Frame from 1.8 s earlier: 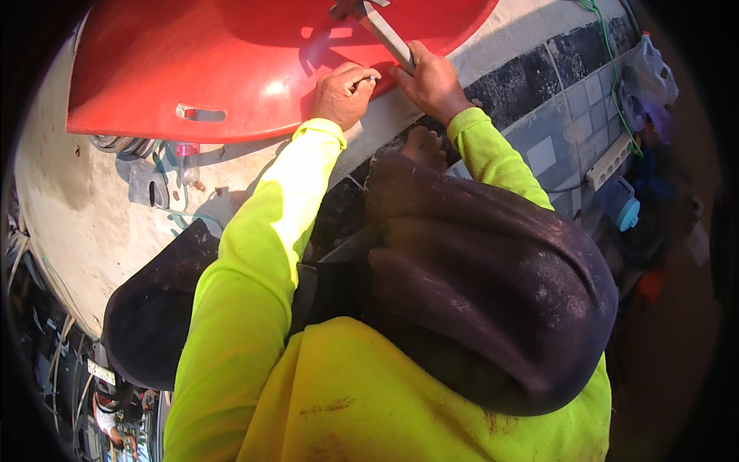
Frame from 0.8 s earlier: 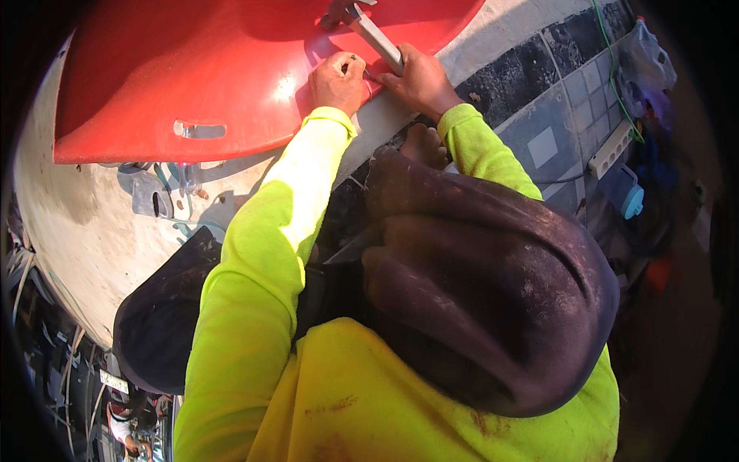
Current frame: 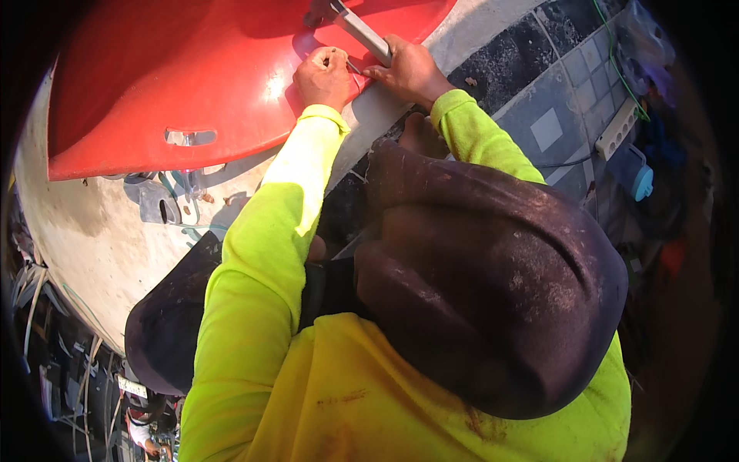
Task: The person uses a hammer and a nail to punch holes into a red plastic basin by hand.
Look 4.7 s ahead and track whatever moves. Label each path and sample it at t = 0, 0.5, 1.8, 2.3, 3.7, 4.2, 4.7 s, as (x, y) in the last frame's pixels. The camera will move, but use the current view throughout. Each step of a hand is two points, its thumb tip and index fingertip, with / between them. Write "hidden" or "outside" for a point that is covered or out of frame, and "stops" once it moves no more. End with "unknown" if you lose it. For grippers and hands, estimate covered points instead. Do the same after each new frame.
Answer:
red plastic basin: (225, 67) (223, 69) (236, 72) (258, 81) (244, 64) (247, 43) (245, 38)
claw hammer: (379, 49) (377, 49) (446, 70) (446, 70) (448, 85) (489, 84) (489, 88)
metal nail: (353, 67) (358, 71) (361, 68) hidden (345, 78) (284, 72) (246, 65)
left hand: (341, 52)/(343, 54) (356, 59)/(353, 61) (374, 80)/(361, 49) (375, 80)/(366, 47) (350, 85)/(347, 84) (283, 71)/(288, 71) (248, 63)/(251, 61)
right hand: (365, 72)/(382, 51) (367, 77)/(382, 58) (377, 74)/(383, 54) (372, 77)/(391, 76) (435, 88)/(437, 69) (474, 77)/(481, 70) (374, 132)/(353, 107)

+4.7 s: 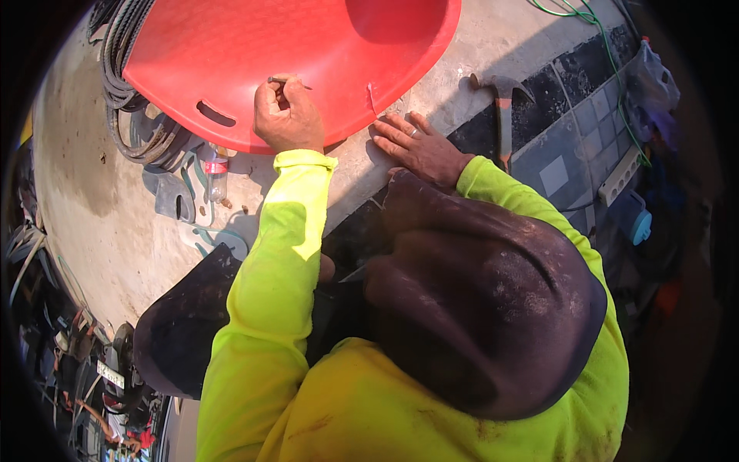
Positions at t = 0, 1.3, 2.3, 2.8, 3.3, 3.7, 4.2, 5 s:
red plastic basin: (291, 55) (224, 123) (328, 83) (289, 65) (301, 9) (298, 7) (297, 12) (296, 14)
claw hammer: (505, 139) (505, 139) (505, 139) (505, 139) (505, 139) (505, 131) (503, 140) (458, 133)
metal nail: (289, 82) hidden hidden hidden (228, 106) hidden hidden hidden
left hand: (291, 80)/(293, 79) (357, 77)/(359, 75) (288, 52)/(299, 46) (214, 59)/(225, 48) (233, 93)/(241, 85) (380, 84)/(380, 74) (381, 73)/(379, 64) (388, 71)/(378, 66)
right hand: (394, 163)/(377, 137) (453, 61)/(485, 52) (500, 145)/(527, 145) (462, 123)/(472, 123) (367, 100)/(350, 86) (461, 98)/(466, 86) (493, 143)/(508, 128) (458, 145)/(452, 107)

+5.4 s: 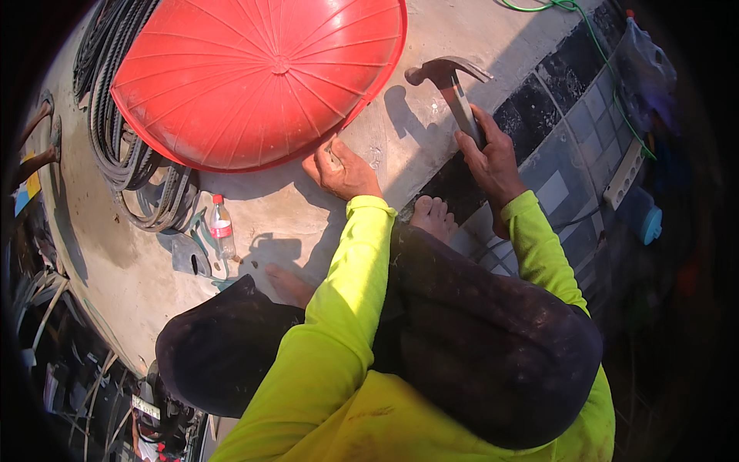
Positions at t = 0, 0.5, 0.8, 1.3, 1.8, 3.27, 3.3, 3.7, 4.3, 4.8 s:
red plastic basin: (261, 72) (256, 55) (197, 73) (186, 84) (243, 73) (448, 67) (457, 70) (436, 104) (437, 89) (437, 89)
claw hammer: (475, 136) (428, 99) (428, 90) (407, 105) (393, 104) hidden hidden outside (490, 65) (403, 137)
metal nail: (331, 152) (233, 170) (179, 195) (236, 195) (318, 198) hidden hidden hidden (309, 74) (325, 73)
left hand: (335, 141)/(331, 139) (224, 165)/(224, 156) (165, 194)/(167, 179) (216, 178)/(223, 167) (305, 193)/(317, 183) (284, 110)/(297, 98) (312, 121)/(323, 107) (377, 181)/(392, 183) (312, 80)/(315, 74) (322, 74)/(323, 68)
right hand: (461, 135)/(466, 108) (409, 64)/(417, 63) (416, 61)/(422, 62) (383, 92)/(396, 86) (374, 69)/(384, 56) unknown

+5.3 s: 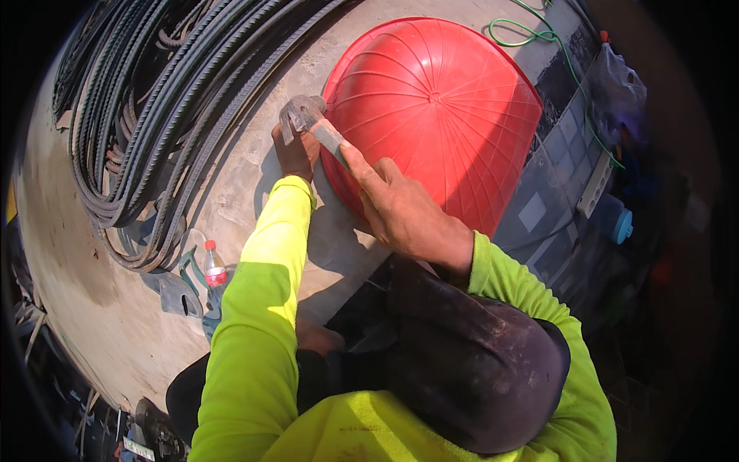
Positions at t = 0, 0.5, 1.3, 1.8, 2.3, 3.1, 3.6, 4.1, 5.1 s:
claw hammer: (346, 156) (329, 153) (332, 147) (331, 146) (396, 135) (412, 121) (409, 124) (414, 138) (348, 128)
metal nail: hidden hidden hidden hidden (329, 111) (300, 99) (313, 99) (318, 85) (327, 88)
left hand: (302, 109)/(311, 108) (322, 112)/(321, 109) (327, 106)/(326, 99) (323, 103)/(322, 98) (328, 114)/(325, 108) (298, 101)/(306, 95) (310, 103)/(312, 96) (320, 90)/(321, 85) (326, 92)/(324, 91)
right hand: (371, 200)/(351, 144) (363, 207)/(339, 140) (362, 196)/(343, 138) (369, 200)/(341, 134) (396, 167)/(397, 101) (408, 146)/(412, 88) (405, 144)/(408, 89) (409, 162)/(410, 103) (376, 158)/(349, 102)

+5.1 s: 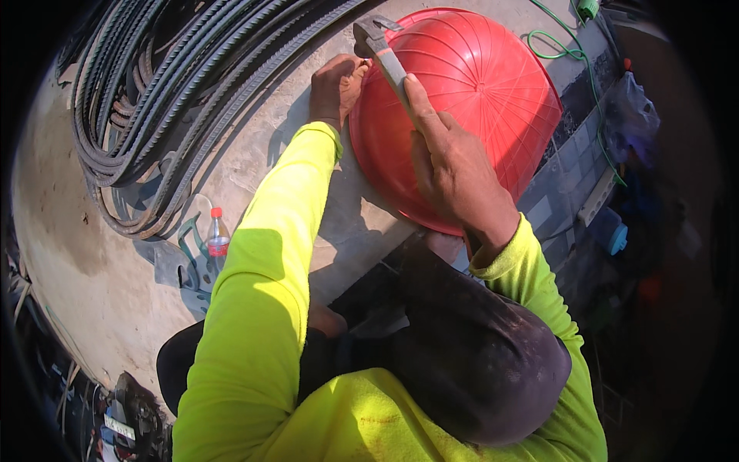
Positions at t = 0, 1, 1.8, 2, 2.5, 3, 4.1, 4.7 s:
red plastic basin: (455, 110) (455, 110) (455, 110) (455, 110) (455, 110) (458, 127) (496, 136) (469, 138)
claw hammer: (413, 106) (418, 102) (512, 140) (564, 183) (535, 224) (552, 225) stops
metal nail: (365, 65) (369, 63) (367, 77) (367, 70) (350, 77) (348, 83) hidden (512, 107)
left hand: (364, 68)/(361, 66) (363, 64)/(366, 59) (363, 76)/(368, 69) (368, 71)/(368, 66) (347, 73)/(345, 72) (344, 84)/(348, 76) (360, 117)/(368, 110) (334, 95)/(344, 100)
right hand: (423, 141)/(412, 81) (421, 143)/(412, 82) (504, 153)/(527, 104) (558, 180)/(580, 163) (538, 218)/(549, 213) (575, 175)/(577, 167) (382, 155)/(383, 147) (530, 132)/(533, 125)

